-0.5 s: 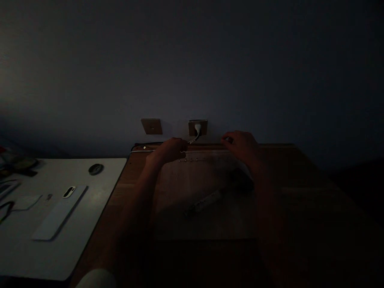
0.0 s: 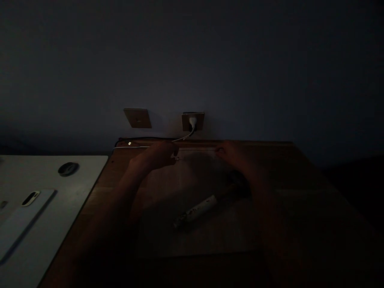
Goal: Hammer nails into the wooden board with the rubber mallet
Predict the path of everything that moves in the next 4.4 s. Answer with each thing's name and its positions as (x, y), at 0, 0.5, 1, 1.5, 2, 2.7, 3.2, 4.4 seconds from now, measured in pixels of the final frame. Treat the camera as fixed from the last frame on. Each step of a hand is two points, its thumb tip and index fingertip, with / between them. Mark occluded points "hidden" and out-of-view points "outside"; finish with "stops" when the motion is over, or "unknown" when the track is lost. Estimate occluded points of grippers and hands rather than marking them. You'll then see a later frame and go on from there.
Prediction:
left hand: (171, 160)/(174, 157) (190, 159)/(191, 155) (190, 156)/(191, 155) (185, 159)/(185, 157) (184, 156)/(183, 156) (184, 158)/(184, 158) (186, 162)/(186, 165) (182, 159)/(177, 162)
right hand: (217, 152)/(214, 154) (205, 158)/(201, 158) (204, 158)/(199, 155) (211, 155)/(208, 156) (209, 157)/(207, 158) (217, 152)/(214, 153) (217, 157)/(216, 160) (223, 157)/(223, 162)

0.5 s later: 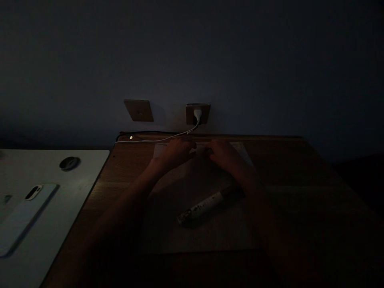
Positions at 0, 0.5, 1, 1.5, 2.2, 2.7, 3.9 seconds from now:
left hand: (193, 153)/(195, 150) (194, 151)/(195, 150) (188, 154)/(188, 151) (187, 151)/(186, 151) (187, 153)/(187, 153) (189, 157)/(189, 160) (186, 154)/(180, 157)
right hand: (209, 153)/(205, 152) (208, 153)/(203, 150) (216, 150)/(212, 151) (214, 152)/(211, 152) (222, 147)/(219, 148) (222, 152)/(221, 155) (228, 152)/(227, 157)

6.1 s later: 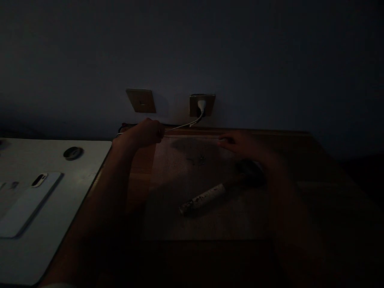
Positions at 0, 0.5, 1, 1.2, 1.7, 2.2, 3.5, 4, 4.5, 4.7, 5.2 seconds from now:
rubber mallet with black head and pale handle: (223, 188) (223, 188) (223, 188) (223, 188) (223, 188) (223, 188) (223, 188) (223, 188) (234, 216) (264, 211) (258, 177)
light wooden board: (204, 182) (204, 182) (204, 182) (204, 182) (207, 181) (168, 188) (205, 197) stops
left hand: (158, 138)/(161, 139) (174, 135)/(189, 125) (173, 193)/(182, 179) (158, 218)/(169, 199) (157, 234)/(158, 205) (99, 221)/(101, 202) (138, 231)/(148, 213) (163, 200)/(169, 195) (192, 164)/(198, 158) (198, 160)/(202, 155) (196, 160)/(200, 156)
right hand: (217, 143)/(217, 145) (258, 108)/(254, 104) unknown

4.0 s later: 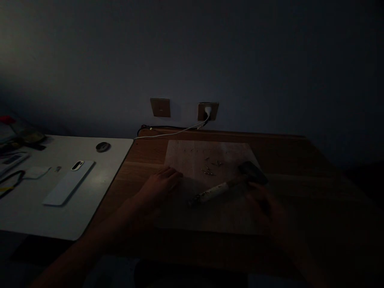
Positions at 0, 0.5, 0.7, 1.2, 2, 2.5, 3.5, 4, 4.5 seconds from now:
rubber mallet with black head and pale handle: (226, 186) (236, 197) (260, 192) (256, 170) (250, 176) (250, 176) (258, 175) stops
left hand: (177, 184)/(181, 181) (200, 158)/(205, 154) (205, 155)/(209, 152) (203, 156)/(207, 153) (204, 154)/(208, 151) (205, 152)/(209, 152) (234, 153)/(240, 151) stops
right hand: (250, 196)/(248, 185) (234, 184)/(230, 189) (253, 178)/(252, 180) (244, 162)/(253, 151) (241, 168)/(243, 158) (242, 169)/(243, 158) (249, 164)/(249, 160) stops

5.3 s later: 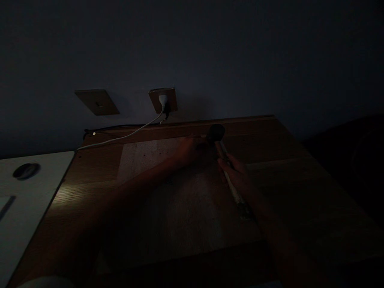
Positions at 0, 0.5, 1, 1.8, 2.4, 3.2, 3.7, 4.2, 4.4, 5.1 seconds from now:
rubber mallet with black head and pale handle: (227, 170) (237, 173) (234, 173) (228, 176) (228, 178) (228, 179) (225, 180) (228, 180) (228, 180) (221, 172)
left hand: (202, 149)/(208, 147) (201, 150)/(207, 145) (202, 149)/(207, 145) (204, 149)/(209, 139) (202, 149)/(207, 139) (193, 154)/(193, 151) (188, 163)/(190, 161) (190, 146)/(196, 144) (189, 146)/(195, 145) (191, 149)/(197, 144)
right hand: (216, 158)/(218, 162) (225, 164)/(228, 162) (222, 164)/(224, 162) (216, 166)/(216, 164) (216, 168)/(216, 162) (215, 168)/(216, 163) (213, 169)/(214, 164) (214, 169)/(214, 166) (215, 169)/(215, 168) (208, 162)/(211, 164)

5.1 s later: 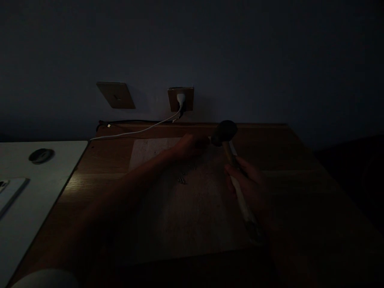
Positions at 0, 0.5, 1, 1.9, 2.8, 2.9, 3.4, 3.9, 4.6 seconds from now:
rubber mallet with black head and pale handle: (236, 176) (230, 175) (228, 177) (228, 177) (226, 179) (226, 178) (225, 179) stops
left hand: (203, 150)/(209, 146) (201, 150)/(210, 140) (202, 151)/(211, 140) (203, 151)/(211, 140) (203, 150)/(211, 138) (203, 150)/(211, 138) (202, 150)/(211, 137) (202, 150)/(211, 138) (193, 164)/(193, 161)
right hand: (223, 165)/(225, 167) (219, 166)/(222, 171) (217, 168)/(220, 173) (217, 167)/(220, 173) (215, 169)/(217, 172) stops

